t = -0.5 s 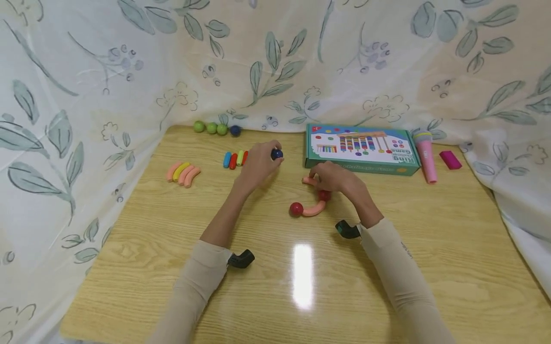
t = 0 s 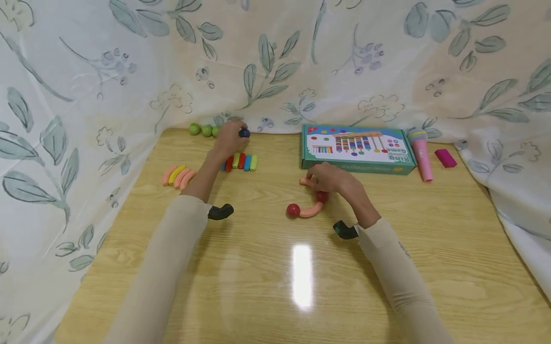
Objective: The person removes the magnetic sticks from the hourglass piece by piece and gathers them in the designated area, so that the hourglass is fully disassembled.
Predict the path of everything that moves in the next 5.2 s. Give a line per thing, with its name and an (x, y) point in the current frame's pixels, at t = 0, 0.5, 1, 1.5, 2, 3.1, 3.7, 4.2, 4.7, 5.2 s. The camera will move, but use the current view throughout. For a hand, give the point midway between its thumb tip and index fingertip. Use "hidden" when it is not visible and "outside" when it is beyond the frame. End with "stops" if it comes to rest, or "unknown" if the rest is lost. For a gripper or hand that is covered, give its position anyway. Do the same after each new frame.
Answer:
curved peach magnetic stick: (307, 183) (308, 182) (301, 186) (301, 188) (303, 189) (257, 155) (198, 179) (196, 179) (192, 181) (192, 181)
red magnetic ball: (322, 196) (322, 196) (319, 192) (317, 190) (315, 186) (316, 182) (315, 184) (310, 185) (301, 190) (300, 194)
curved peach magnetic stick: (312, 211) (312, 211) (321, 207) (324, 206) (328, 203) (328, 201) (327, 201) (325, 199) (316, 194) (313, 191)
red magnetic ball: (293, 210) (293, 210) (306, 219) (314, 220) (323, 218) (324, 216) (323, 217) (327, 215) (328, 208) (331, 199)
left hand: (248, 133) (244, 131) (268, 140) (299, 192) (303, 192) (251, 158) (192, 182) (194, 183) (290, 187) (308, 197)
right hand: (308, 185) (307, 184) (302, 184) (315, 192) (316, 192) (316, 190) (317, 189) (310, 190) (305, 185) (316, 191)

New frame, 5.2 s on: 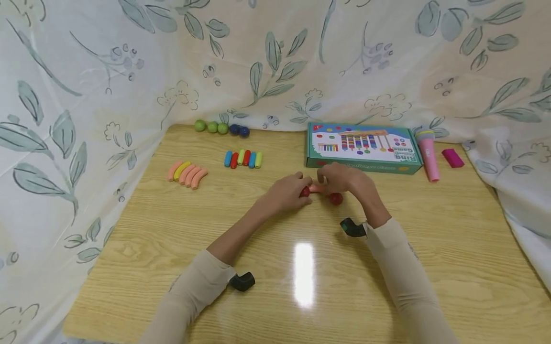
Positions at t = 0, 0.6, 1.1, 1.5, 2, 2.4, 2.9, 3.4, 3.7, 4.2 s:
red magnetic ball: (305, 192) (306, 191) (286, 156) (263, 132) (256, 132) stops
curved peach magnetic stick: (318, 189) (320, 190) (320, 190) (320, 190) (322, 189) (320, 188) (316, 187) (295, 179) (235, 173) hidden
red magnetic ball: (336, 198) (339, 198) (339, 199) (339, 198) (340, 198) (339, 196) (330, 191) (325, 178) (284, 142) hidden
left hand: (312, 195) (310, 192) (293, 158) (265, 132) (259, 131) (263, 130) (314, 187) (290, 185) (233, 174) unknown
right hand: (320, 190) (326, 192) (325, 193) (325, 193) (325, 193) (322, 193) (325, 191) (323, 187) (284, 148) unknown

